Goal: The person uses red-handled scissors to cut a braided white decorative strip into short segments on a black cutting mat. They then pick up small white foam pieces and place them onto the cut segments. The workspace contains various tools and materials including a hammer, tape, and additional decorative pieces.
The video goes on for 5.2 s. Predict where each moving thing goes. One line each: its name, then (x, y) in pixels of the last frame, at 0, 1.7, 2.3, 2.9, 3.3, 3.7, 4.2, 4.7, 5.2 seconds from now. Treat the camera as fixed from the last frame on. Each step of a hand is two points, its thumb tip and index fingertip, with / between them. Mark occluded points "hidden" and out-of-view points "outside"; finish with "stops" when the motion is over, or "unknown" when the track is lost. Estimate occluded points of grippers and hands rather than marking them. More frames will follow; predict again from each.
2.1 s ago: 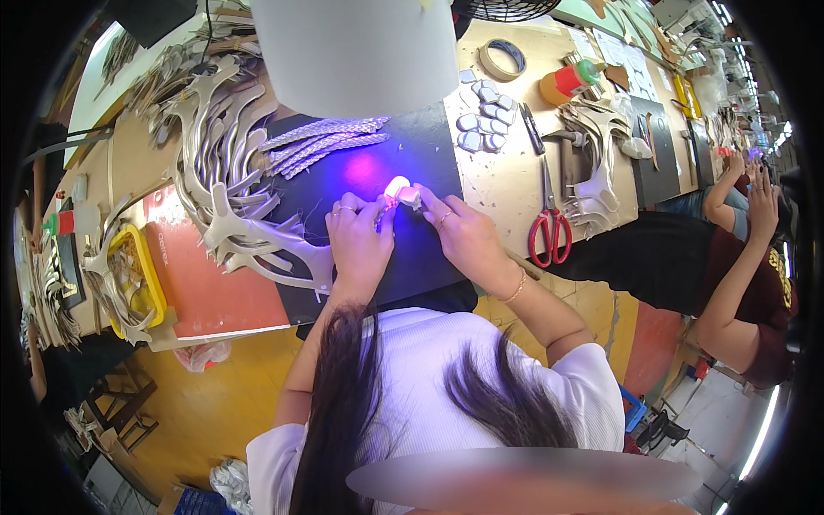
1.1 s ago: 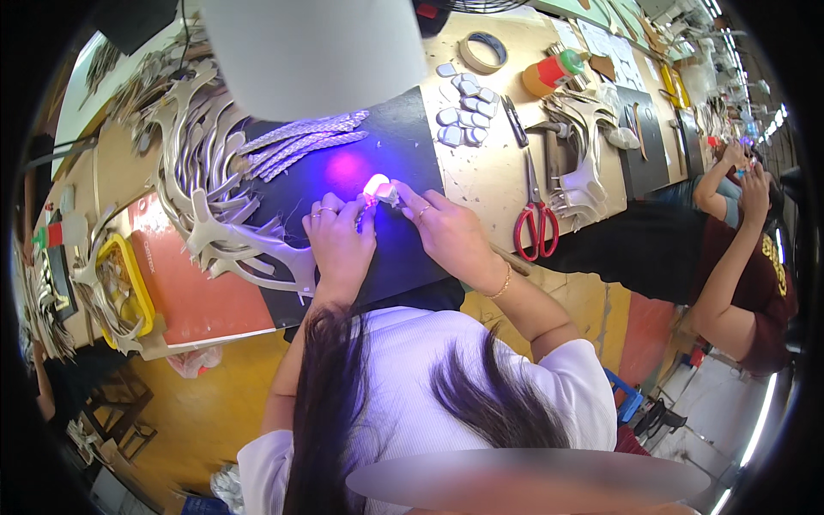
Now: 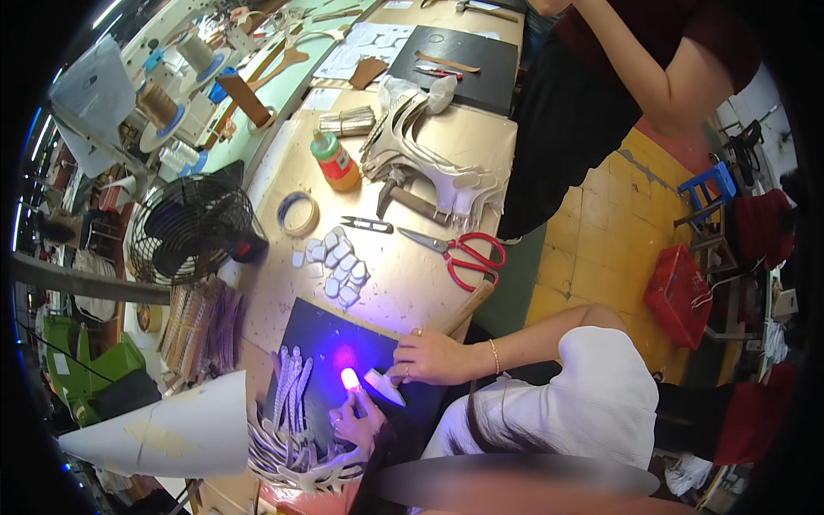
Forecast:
wooden-handled hammer: (402, 381) (422, 354) (420, 358) (379, 352) (370, 354) (353, 348) (368, 358) (381, 360) (384, 353)
metallic leather sandal upper with braided strap: (328, 466) (334, 469) (346, 466) (343, 458) (346, 456) (345, 455) stops
left hand: (360, 390)/(351, 395) (367, 389)/(359, 392) (372, 386)/(363, 386) (370, 381)/(362, 381) (373, 379)/(364, 380) (373, 379)/(363, 380) (372, 380)/(364, 381) (371, 379)/(362, 380) (371, 441)/(363, 416)
right hand: (404, 383)/(392, 373) (357, 95)/(359, 88) (419, 376)/(396, 367) (371, 365)/(342, 360) (368, 369)/(337, 362) (358, 372)/(327, 367) (372, 370)/(339, 366) (383, 363)/(347, 363) (385, 361)/(362, 354)

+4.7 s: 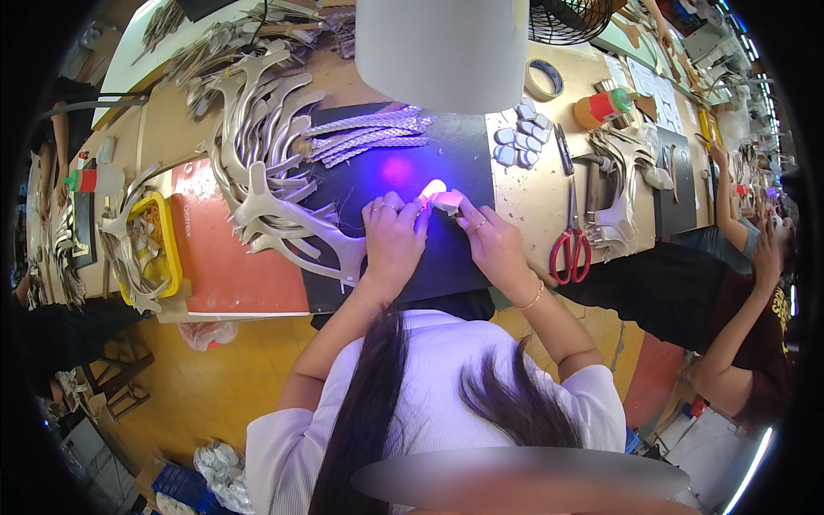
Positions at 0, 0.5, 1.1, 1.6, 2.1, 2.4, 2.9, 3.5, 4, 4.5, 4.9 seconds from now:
wooden-handled hammer: (457, 214) (459, 214) (522, 206) (501, 238) (478, 242) (470, 244) (519, 198) stops
metallic leather sandal upper with braided strap: (309, 229) (312, 229) (321, 215) (344, 236) (347, 232) (344, 227) (390, 264) (700, 238) (611, 183) (613, 216) (613, 216)
metallic leather sandal upper: hidden hidden hidden hidden hidden hidden hidden hidden hidden (231, 172) (216, 259)
left hand: (426, 212)/(419, 204) (357, 250)/(390, 226) (320, 222)/(336, 197) (345, 231)/(348, 214) (345, 224)/(349, 204) (346, 220)/(352, 201) (392, 270)/(390, 262) (277, 163)/(288, 159) (217, 163)/(211, 161) (220, 159)/(205, 156) (164, 209)/(157, 186)
right hand: (466, 218)/(460, 184) (462, 219)/(459, 192) (521, 210)/(518, 189) (486, 240)/(488, 205) (475, 250)/(470, 217) (471, 250)/(463, 219) (438, 276)/(425, 230) (695, 241)/(709, 217) (613, 202)/(619, 182) (545, 191)/(546, 169) (427, 150)/(430, 135)

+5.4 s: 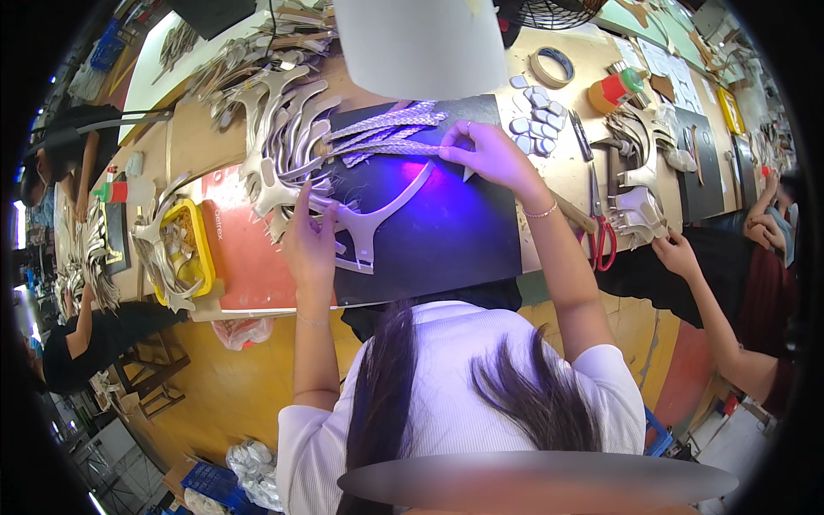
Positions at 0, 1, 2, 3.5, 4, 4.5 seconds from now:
metallic leather sandal upper: (354, 225) (325, 225) (316, 226) (315, 234) (318, 234) (322, 236)
braided white strip: (386, 149) (422, 238) (422, 213) (420, 206) (423, 204) (421, 199)
left hand: (333, 208)/(315, 187) (410, 199)/(412, 188) (404, 210)/(405, 187) (415, 219)/(418, 193) (421, 214)/(421, 185) (425, 206)/(420, 181)
right hand: (442, 153)/(446, 146) (449, 210)/(447, 198) (438, 236)/(432, 212) (441, 239)/(429, 211) (452, 231)/(447, 221) (454, 225)/(448, 213)

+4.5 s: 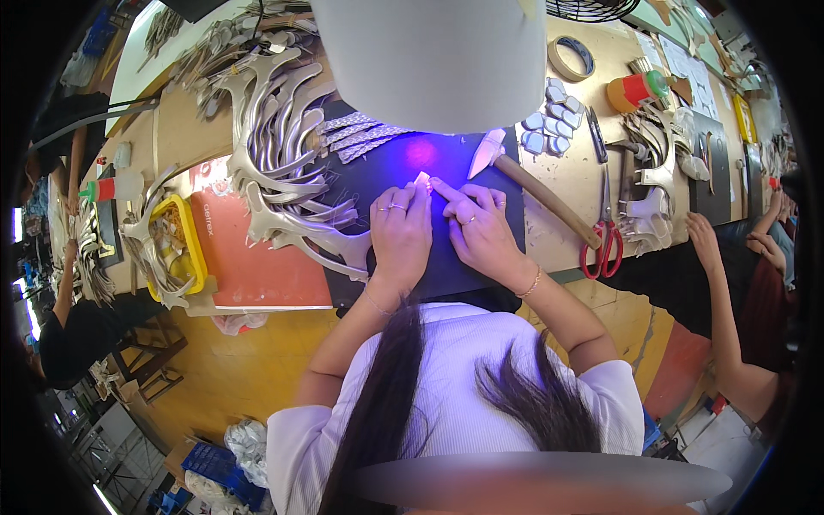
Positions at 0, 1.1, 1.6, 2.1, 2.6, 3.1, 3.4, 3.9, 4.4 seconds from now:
braided white strip: (422, 196) (401, 239) (401, 240) (400, 241) (399, 242) (398, 243) (399, 245) stops
small white foam piece: hidden hidden hidden hidden (490, 147) (490, 147) (533, 139) (551, 147) (443, 206)
left hand: (426, 203)/(422, 177) (423, 218)/(425, 191) (421, 225)/(424, 195) (423, 215)/(426, 190) (424, 218)/(424, 194) (425, 218)/(421, 194) (426, 221)/(428, 197) (431, 224)/(428, 204) (433, 227)/(431, 207)
right hand: (457, 223)/(450, 213) (456, 220)/(445, 194) (446, 230)/(435, 201) (448, 229)/(434, 203) (480, 212)/(473, 185) (537, 146)/(540, 132) (533, 151)/(543, 145) (555, 142)/(555, 135) (457, 206)/(456, 199)

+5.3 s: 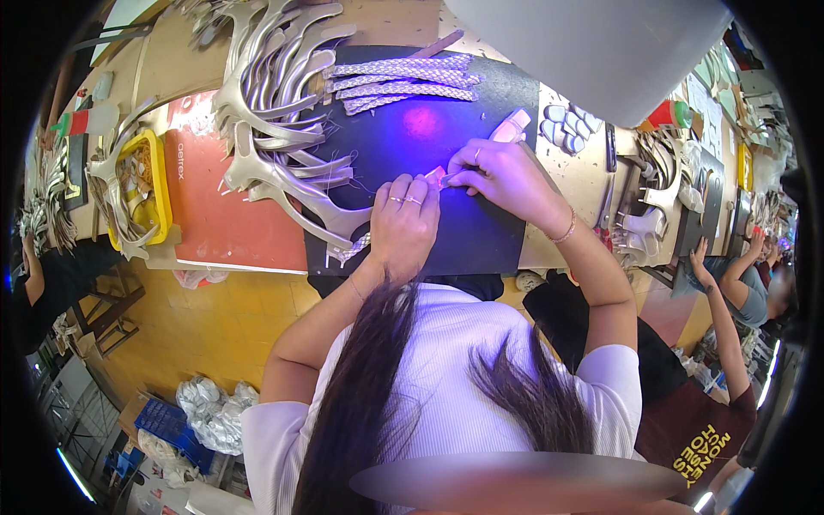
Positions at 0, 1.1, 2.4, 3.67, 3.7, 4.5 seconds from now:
wooden-handled hammer: (536, 165) (536, 165) (532, 155) (468, 200) (468, 200) (488, 177)
right hand: (458, 177)/(458, 171) (449, 177)/(450, 166) (525, 173)/(531, 138) (479, 215)/(481, 173) (477, 213)/(476, 171) (486, 190)/(488, 149)

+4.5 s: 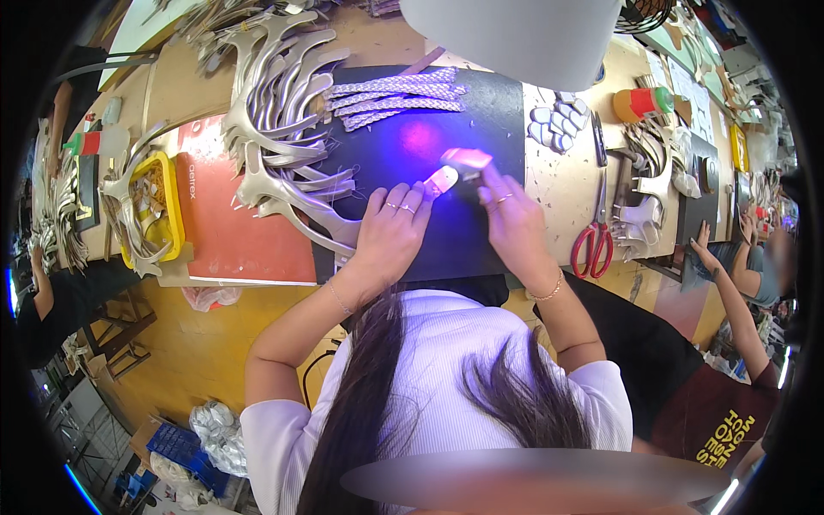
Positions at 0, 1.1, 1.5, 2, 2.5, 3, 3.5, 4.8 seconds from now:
wooden-handled hammer: (479, 178) (525, 236) stops
metallic leather sandal upper: (309, 210) (374, 236) (381, 242) (380, 248) (392, 249) (399, 250) (401, 255) (328, 215)
braided white strip: (386, 232) (395, 254) (400, 259) (400, 263) (402, 273) hidden hidden hidden
small white foam piece: (444, 178) (439, 201) (439, 207) (440, 212) (445, 218) (447, 227) (453, 236) (477, 192)
left hand: (421, 215)/(423, 196) (423, 205)/(419, 186) (426, 212)/(409, 185) (427, 219)/(407, 191) (438, 242)/(446, 201) (436, 256)/(451, 209) (443, 256)/(452, 222) (472, 200)/(464, 206)
right hand: (480, 193)/(478, 153) (444, 223)/(440, 217) (445, 228)/(437, 223) (445, 236)/(441, 225) (453, 240)/(447, 228) (451, 253)/(448, 236) (455, 243)/(452, 227) (512, 221)/(504, 218)

